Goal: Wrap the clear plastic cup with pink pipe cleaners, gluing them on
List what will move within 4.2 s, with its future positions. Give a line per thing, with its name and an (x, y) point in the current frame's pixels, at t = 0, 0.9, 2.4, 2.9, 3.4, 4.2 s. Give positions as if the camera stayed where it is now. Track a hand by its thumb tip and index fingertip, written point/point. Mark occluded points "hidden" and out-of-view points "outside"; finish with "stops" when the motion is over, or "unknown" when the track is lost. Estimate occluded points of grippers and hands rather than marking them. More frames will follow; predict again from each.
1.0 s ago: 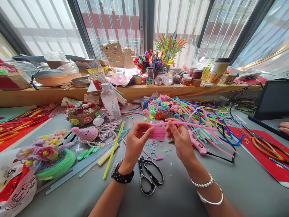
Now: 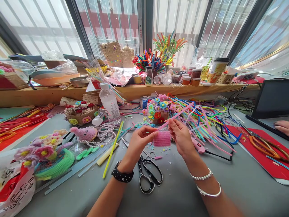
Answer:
clear plastic cup with pink pipe cleaner rows: (162, 136) (144, 121) (155, 128) stops
long pink pipe cleaner: (176, 116) (152, 101) (165, 113) stops
pink hot glue gun: (197, 144) (183, 137) (180, 118) (180, 118) (181, 118) (183, 118)
left hand: (159, 133)/(157, 132) (137, 121)/(135, 120) (152, 130)/(150, 126) stops
right hand: (169, 120)/(166, 123) (185, 141)/(188, 141) (177, 125)/(186, 119) (179, 126)/(186, 120) (180, 126)/(187, 121) (182, 126)/(189, 122)

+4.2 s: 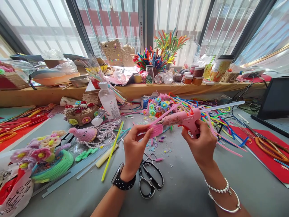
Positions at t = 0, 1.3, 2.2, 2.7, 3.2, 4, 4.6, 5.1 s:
pink hot glue gun: (186, 119) (189, 117) (192, 116) (196, 118) (191, 120) (192, 121) (194, 120) (194, 119)
right hand: (185, 127)/(192, 123) (188, 126)/(194, 122) (189, 124)/(197, 120) (189, 125)/(197, 123) (185, 128)/(195, 125) (187, 129)/(196, 125) (190, 128)/(198, 125) (190, 127)/(197, 122)

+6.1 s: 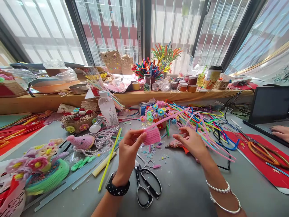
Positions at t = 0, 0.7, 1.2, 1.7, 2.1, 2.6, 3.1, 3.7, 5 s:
clear plastic cup with pink pipe cleaner rows: (152, 133) (154, 136) (155, 136) (154, 136) (156, 135) (155, 135) (154, 131) (144, 135) (154, 146)
long pink pipe cleaner: (167, 119) (177, 121) (180, 127) (180, 127) (175, 131) (177, 131) (179, 136) (151, 169) (153, 180)
left hand: (145, 134)/(143, 132) (148, 138)/(147, 135) (149, 137)/(148, 135) (148, 138)/(146, 135) (151, 142)/(152, 139) (149, 138)/(147, 135) (150, 134)/(152, 130) (137, 127)/(148, 130) (162, 154)/(159, 136)
right hand: (173, 135)/(177, 132) (172, 126)/(172, 128) (170, 127)/(171, 129) (168, 128)/(169, 130) (169, 128)/(161, 124) (155, 144)/(155, 126) (152, 142)/(158, 125) (157, 141)/(156, 130) (159, 139)/(161, 145)

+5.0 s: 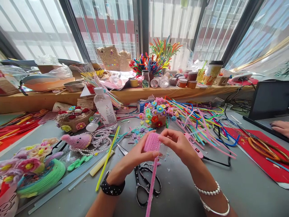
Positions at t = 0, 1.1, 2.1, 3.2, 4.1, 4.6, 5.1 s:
clear plastic cup with pink pipe cleaner rows: (154, 145) (155, 147) (154, 146) (156, 149) (146, 138) stops
long pink pipe cleaner: (153, 180) (151, 183) (147, 179) (156, 177) (163, 167) stops
left hand: (162, 152)/(158, 134) (161, 159)/(155, 130) (161, 160)/(159, 134) (161, 142)/(164, 139) (150, 134)/(146, 125) (152, 136)/(144, 125) (152, 137)/(142, 125)
right hand: (158, 137)/(161, 143) (158, 136)/(160, 141) (160, 135)/(160, 142) (158, 135)/(159, 143) (156, 140)/(154, 126) stops

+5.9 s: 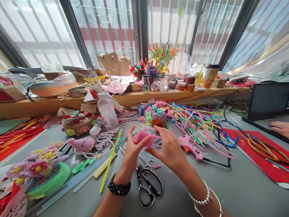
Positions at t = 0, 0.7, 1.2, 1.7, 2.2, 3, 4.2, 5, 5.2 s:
clear plastic cup with pink pipe cleaner rows: (147, 138) (139, 134) (135, 132) (131, 130) (134, 132) (138, 135) (140, 135) stops
long pink pipe cleaner: (158, 137) (156, 123) (152, 114) (143, 108) (151, 113) (159, 121) (165, 123) (165, 126) (164, 126)
large black-handled scissors: (146, 181) (146, 181) (142, 177) (173, 166) (168, 163) (162, 163) stops
left hand: (150, 134)/(136, 125) (147, 133)/(138, 127) (138, 130)/(133, 125) (129, 128)/(127, 123) (133, 128)/(133, 126) (140, 130)/(140, 133) (145, 133)/(144, 131) (148, 134)/(143, 137) (147, 134)/(143, 138)
right hand: (146, 147)/(152, 129) (153, 169)/(153, 161) (149, 190)/(147, 182) (175, 182)/(174, 181) (167, 181)/(166, 170) (160, 185)/(160, 173) (160, 180)/(162, 167) (160, 178)/(166, 172) (161, 177)/(167, 176)

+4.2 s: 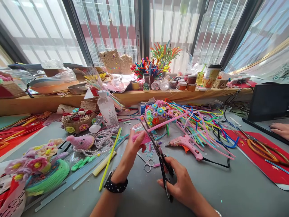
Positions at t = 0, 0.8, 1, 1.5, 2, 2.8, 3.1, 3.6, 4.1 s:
long pink pipe cleaner: (165, 122) (166, 126) (165, 125) (165, 124) (165, 122) (160, 121) (160, 121) (176, 132) (176, 132)
large black-handled scissors: (162, 161) (164, 161) (163, 161) (161, 160) (161, 161) (160, 160) (161, 159) (165, 157) (153, 173)
left hand: (145, 132)/(144, 130) (148, 133)/(144, 137) (147, 133)/(143, 137) (146, 133)/(143, 135) (147, 133)/(143, 135) (147, 133)/(144, 133) (147, 134)/(143, 131) (147, 133)/(142, 132) (144, 135)/(144, 130)
right hand: (159, 179)/(161, 166) (160, 178)/(165, 172) (160, 177)/(167, 175) (157, 176)/(163, 171) (158, 176)/(164, 172) (157, 176)/(164, 173) (159, 176)/(164, 173) (162, 165)/(165, 170) (155, 182)/(156, 178)

